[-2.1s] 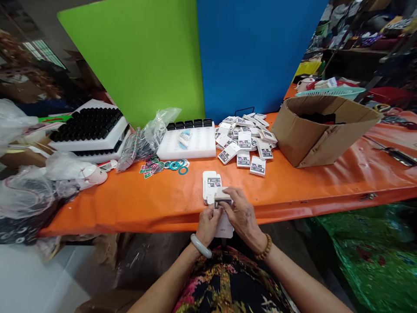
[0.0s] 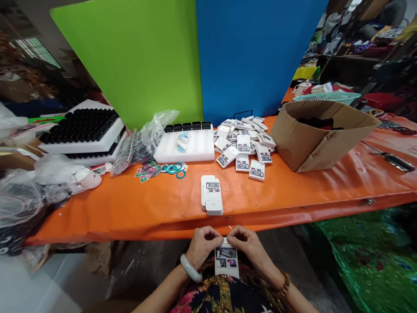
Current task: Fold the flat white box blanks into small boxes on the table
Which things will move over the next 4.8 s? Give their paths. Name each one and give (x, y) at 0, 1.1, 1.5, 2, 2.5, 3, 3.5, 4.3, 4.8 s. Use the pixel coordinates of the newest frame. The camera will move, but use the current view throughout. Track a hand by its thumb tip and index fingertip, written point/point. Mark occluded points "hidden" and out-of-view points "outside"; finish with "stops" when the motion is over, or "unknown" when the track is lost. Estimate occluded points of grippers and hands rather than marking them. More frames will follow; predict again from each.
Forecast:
small white printed box: (227, 258) (235, 126) stops
small white printed box: (213, 195) (213, 193) (213, 193) (215, 201) (221, 225) (220, 223) (223, 249) (223, 259) (222, 261)
left hand: (224, 238)/(222, 241) (211, 207)/(212, 196) (210, 208)/(207, 191) (210, 199)/(210, 189) (223, 212)/(226, 213) (217, 215)/(212, 203) (220, 245)/(219, 237) (220, 239)/(218, 243) (220, 240)/(218, 243)
right hand: (228, 237)/(231, 242) (214, 184)/(212, 181) (211, 186)/(210, 182) (216, 194)/(222, 193) (221, 207)/(221, 202) (226, 228)/(227, 222) (228, 247)/(226, 237) (226, 240)/(226, 246) (223, 238)/(227, 244)

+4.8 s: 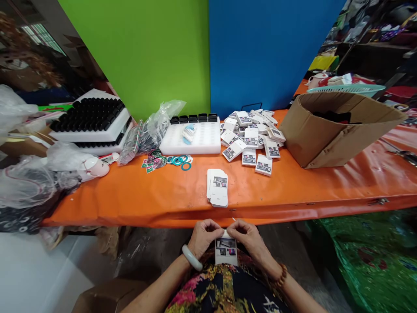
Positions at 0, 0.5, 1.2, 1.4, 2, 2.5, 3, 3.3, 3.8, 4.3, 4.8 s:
small white printed box: (226, 250) (227, 254) (249, 136) (246, 124) stops
small white printed box: (220, 189) (220, 189) (220, 189) (219, 188) (217, 190) (225, 211) (218, 211) (222, 217) (229, 246) (230, 247) (232, 249)
left hand: (225, 230)/(222, 233) (227, 239)/(222, 241) (215, 198)/(214, 190) (214, 198)/(215, 190) (211, 193)/(211, 181) (227, 208)/(222, 194) (218, 205)/(219, 206) (219, 210)/(214, 197) (224, 232)/(223, 235) (227, 229)/(226, 230) (229, 231)/(228, 232)
right hand: (227, 229)/(231, 235) (229, 240)/(229, 242) (254, 161)/(259, 154) (224, 178)/(224, 174) (222, 181)/(223, 181) (223, 197)/(229, 195) (224, 210)/(227, 203) (228, 220)/(230, 212) (233, 238)/(232, 238) (232, 230)/(234, 233) (234, 230)/(236, 235)

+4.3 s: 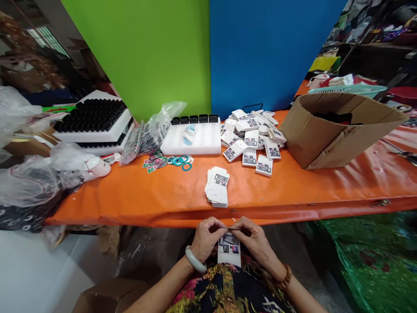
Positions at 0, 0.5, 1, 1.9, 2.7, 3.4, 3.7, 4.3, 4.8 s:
small white printed box: (219, 185) (219, 185) (219, 185) (222, 183) (222, 185) (230, 220) (233, 223) (222, 218) (234, 244)
left hand: (227, 229)/(226, 230) (229, 231)/(228, 232) (229, 238)/(224, 239) (217, 198)/(217, 192) (212, 191)/(216, 190) (226, 214)/(221, 198) (226, 212)/(230, 213) (218, 210)/(212, 198) (230, 237)/(228, 233)
right hand: (232, 230)/(233, 233) (233, 230)/(236, 236) (232, 240)/(232, 243) (224, 182)/(223, 179) (229, 181)/(230, 183) (226, 205)/(231, 206) (223, 208)/(225, 206) (229, 222)/(231, 212) (237, 239)/(237, 238)

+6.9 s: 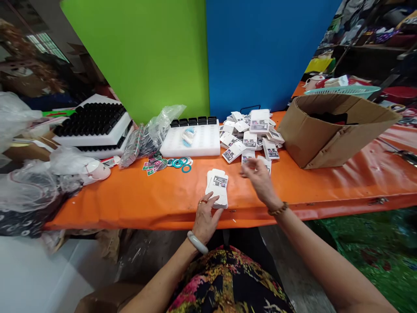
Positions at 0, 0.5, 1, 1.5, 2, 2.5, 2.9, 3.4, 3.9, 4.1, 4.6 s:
small white printed box: (219, 187) (218, 185) (218, 193) (225, 220) (218, 215) (224, 224) (230, 245) (231, 245) (232, 249) (231, 250) (231, 255)
left hand: (219, 208)/(218, 196) (220, 221)/(222, 202) (210, 193)/(215, 188) (228, 217)/(223, 204) (215, 205)/(218, 212) (220, 219)/(216, 204) (226, 233)/(225, 234) (229, 228)/(227, 228) (230, 230)/(229, 232) (230, 232)/(227, 236) (231, 241)/(228, 241)
right hand: (242, 165)/(243, 162) (218, 178)/(217, 174) (224, 188)/(227, 189) (224, 209)/(228, 206) (223, 215)/(225, 210) (231, 225)/(232, 206) (236, 237)/(237, 239) (234, 230)/(237, 231) (235, 231)/(236, 236) (235, 232)/(236, 239) (235, 243)/(231, 241)

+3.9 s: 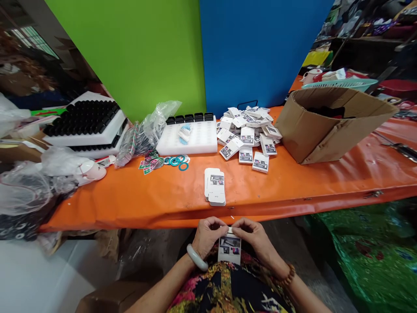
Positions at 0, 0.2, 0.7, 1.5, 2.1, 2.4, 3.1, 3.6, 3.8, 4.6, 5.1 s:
small white printed box: (216, 187) (216, 187) (216, 187) (214, 187) (212, 187) (212, 197) (220, 220) (217, 212) (222, 226) (226, 241) (227, 247)
left hand: (228, 228)/(226, 230) (228, 230)/(225, 234) (229, 239)/(226, 239) (218, 215)/(219, 200) (211, 201)/(210, 187) (205, 194)/(211, 188) (222, 206)/(224, 209) (215, 204)/(212, 196) (221, 219)/(216, 203) (226, 225)/(223, 216) (225, 232)/(224, 230)
right hand: (232, 229)/(234, 233) (232, 230)/(234, 236) (233, 240)/(229, 239) (218, 175)/(218, 172) (218, 178)/(219, 178) (218, 188)/(225, 186) (223, 201)/(222, 200) (225, 216)/(228, 213) (229, 222)/(230, 206) (230, 227)/(231, 220) (230, 232)/(230, 234)

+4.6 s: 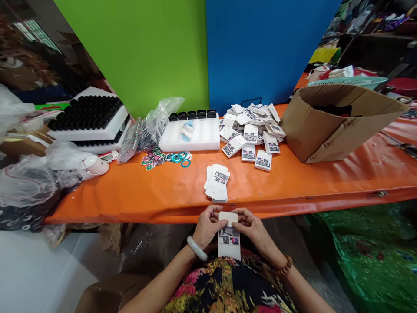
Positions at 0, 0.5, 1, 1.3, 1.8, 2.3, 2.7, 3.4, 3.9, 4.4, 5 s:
small white printed box: (229, 237) (229, 243) (230, 247) (229, 245) (230, 242) (258, 110) stops
small white printed box: (219, 183) (219, 183) (219, 183) (219, 183) (219, 183) (215, 182) (215, 182) (222, 197) (224, 213) (220, 212) (231, 241)
left hand: (228, 222)/(225, 213) (227, 228)/(225, 226) (229, 231)/(228, 231) (229, 226)/(226, 228) (227, 226)/(225, 222) (216, 209)/(216, 194) (218, 215)/(218, 197) (218, 194)/(218, 182) (223, 201)/(226, 200) (217, 202)/(213, 192) (228, 228)/(228, 231)
right hand: (232, 223)/(233, 217) (232, 228)/(232, 230) (232, 228)/(236, 233) (231, 225)/(236, 231) (231, 225)/(234, 224) (221, 174)/(222, 169) (219, 176)/(221, 171) (223, 189)/(230, 188) (225, 194)/(227, 189) (226, 217)/(228, 213) (236, 230)/(238, 237)

